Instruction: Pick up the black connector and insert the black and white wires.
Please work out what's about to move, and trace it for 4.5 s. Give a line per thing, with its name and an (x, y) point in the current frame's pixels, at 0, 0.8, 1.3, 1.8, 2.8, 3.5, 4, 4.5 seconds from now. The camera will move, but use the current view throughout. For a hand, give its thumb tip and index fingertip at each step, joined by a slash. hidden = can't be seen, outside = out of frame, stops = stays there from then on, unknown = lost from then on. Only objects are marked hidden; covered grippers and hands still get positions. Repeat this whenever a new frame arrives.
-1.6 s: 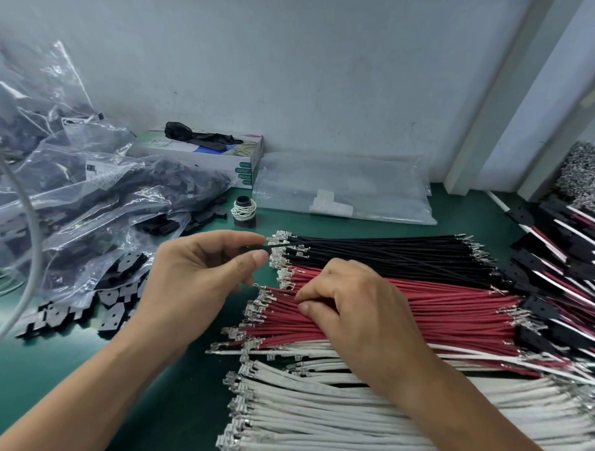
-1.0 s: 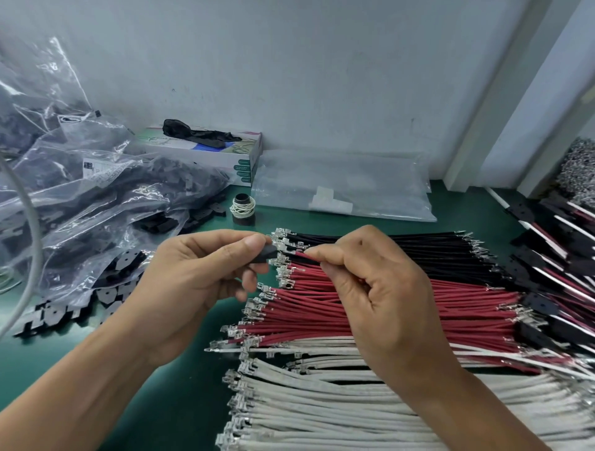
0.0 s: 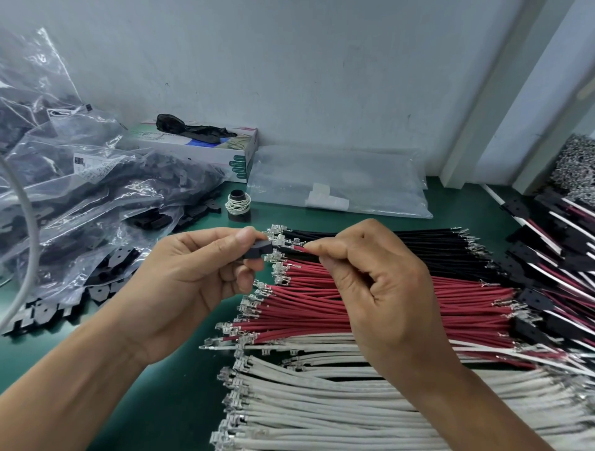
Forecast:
black plastic connector: (260, 248) (270, 261) (270, 256) (271, 267) (263, 260) (264, 264) (269, 275) (266, 279)
black wire: hidden hidden hidden (297, 273) (366, 275) hidden hidden hidden
red wire: (300, 249) (295, 265) (295, 258) (298, 268) (356, 270) (310, 265) (303, 273) hidden
white wire: hidden hidden hidden hidden (355, 218) (310, 271) (313, 281) (299, 282)
left hand: (253, 243)/(267, 246) (264, 263)/(271, 258) (284, 280)/(285, 247) (282, 288)/(289, 264) (275, 275)/(280, 255) (273, 288)/(282, 265) (288, 293)/(289, 275) (280, 293)/(281, 275)
right hand: (326, 251)/(310, 242) (319, 259)/(305, 255) (317, 255)/(304, 247) (308, 266)/(303, 266) (387, 217)/(384, 234) (334, 265)/(333, 268) (316, 275)/(316, 281) (313, 272)/(315, 282)

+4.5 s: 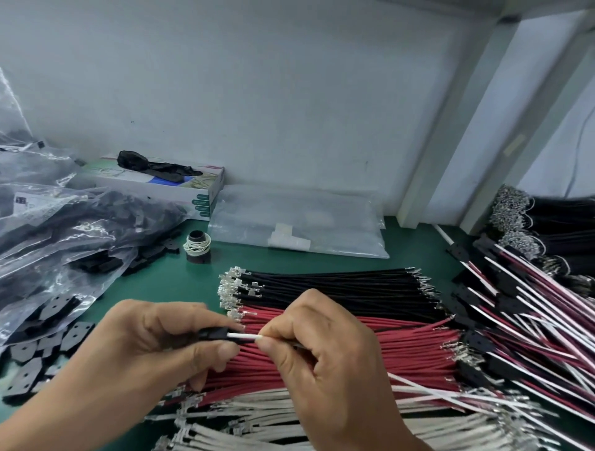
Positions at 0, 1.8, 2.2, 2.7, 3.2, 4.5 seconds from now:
black plastic connector: hidden hidden (181, 301) (201, 291) (219, 315) (221, 314)
black wire: hidden hidden (265, 268) (423, 254) (257, 306) (250, 308)

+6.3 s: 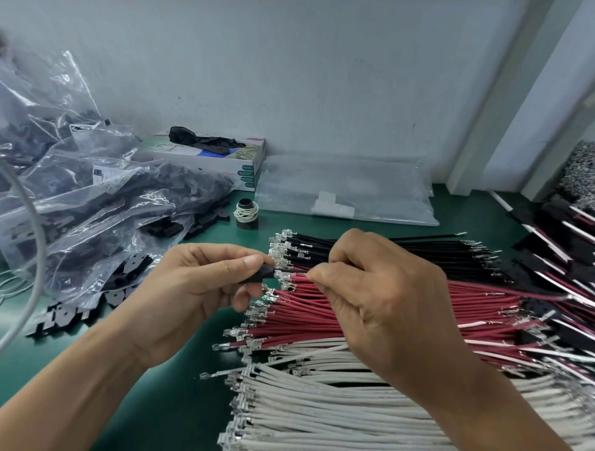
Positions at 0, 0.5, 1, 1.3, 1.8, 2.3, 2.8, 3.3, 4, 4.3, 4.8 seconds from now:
black plastic connector: (262, 272) (271, 266) (267, 275) (267, 272) (262, 267) (258, 263) (265, 277) (270, 277) (252, 253) (244, 194) hidden
black wire: (305, 265) (465, 298) (449, 300) (303, 282) hidden hidden hidden hidden (308, 257) (310, 220) hidden
red wire: (302, 277) (303, 270) (296, 274) (308, 274) (314, 275) hidden hidden hidden (304, 265) (308, 215) hidden
white wire: hidden hidden hidden hidden (302, 299) (308, 272) (307, 282) (303, 284) (307, 263) (320, 217) hidden
left hand: (264, 272)/(270, 273) (276, 285)/(278, 253) (277, 297)/(282, 277) (279, 291)/(280, 272) (275, 286)/(276, 267) (270, 284)/(272, 268) (275, 297)/(277, 273) (282, 295)/(279, 271) (260, 273)/(258, 248) (229, 237)/(243, 215) unknown
right hand: (328, 272)/(327, 279) (318, 267)/(316, 268) (309, 272)/(306, 276) (305, 322)/(311, 311) (313, 315)/(315, 310) (331, 268)/(328, 277) (327, 273)/(321, 285) (316, 277)/(316, 287) (315, 262)/(316, 252) (375, 234)/(375, 219) unknown

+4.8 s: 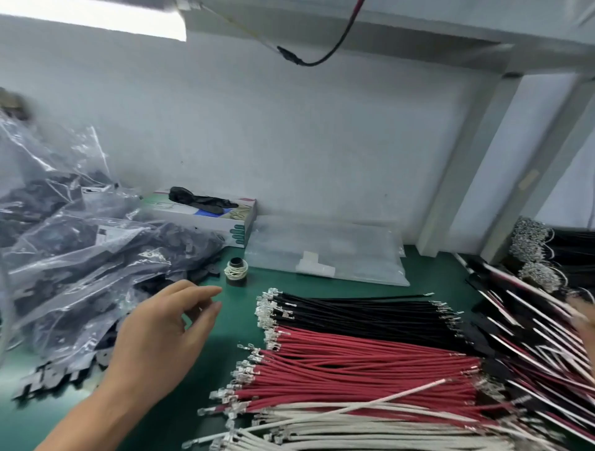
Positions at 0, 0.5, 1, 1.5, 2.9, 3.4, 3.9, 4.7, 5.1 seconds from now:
black plastic connector: hidden hidden hidden (204, 333) (261, 342) (259, 339) (260, 343) (261, 346) (263, 332)
black wire: hidden hidden (300, 300) (309, 252) (412, 364) (406, 363) stops

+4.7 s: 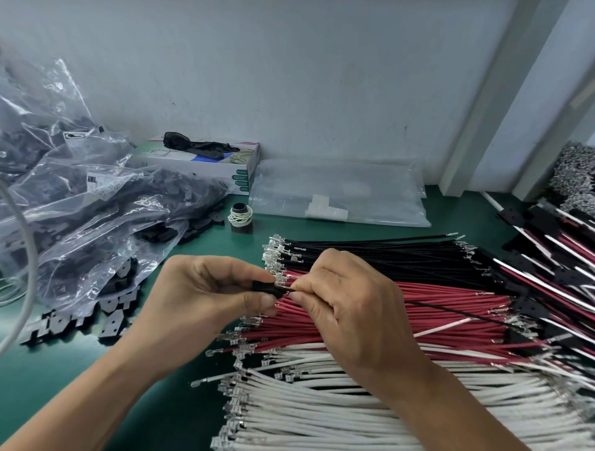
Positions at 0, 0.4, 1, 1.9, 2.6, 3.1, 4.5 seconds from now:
black plastic connector: (267, 288) (268, 273) (260, 266) (264, 259) (278, 276) (272, 287) (273, 282)
black wire: (428, 305) (432, 303) (396, 294) (394, 230) (394, 245) hidden (390, 287)
red wire: hidden hidden hidden (301, 266) (294, 280) (296, 288) (379, 293)
left hand: (272, 308)/(273, 278) (271, 293)/(273, 264) (267, 277)/(265, 259) (258, 255)/(266, 251) (280, 280)/(284, 266) (281, 305)/(289, 288) (281, 300)/(285, 283)
right hand: (293, 287)/(300, 289) (301, 269)/(307, 268) (281, 317)/(278, 298) (316, 267)/(304, 263) (312, 279)/(295, 280) (300, 289)/(304, 293) (395, 191)/(378, 176)

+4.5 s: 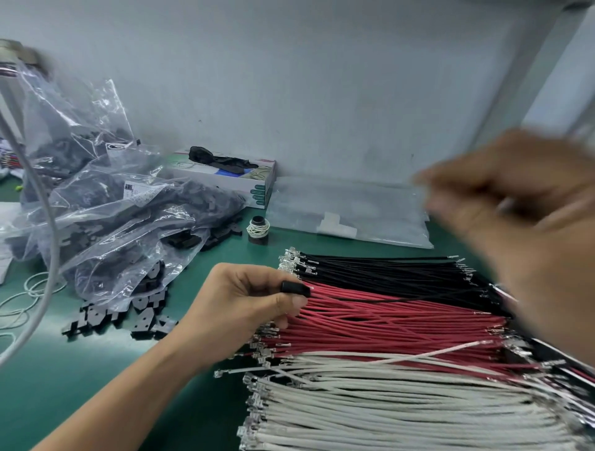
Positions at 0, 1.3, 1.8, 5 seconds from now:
red wire: (390, 304) hidden (326, 301) hidden
right hand: (415, 219)/(402, 207) (354, 298)/(342, 286) (351, 291)/(340, 287) unknown

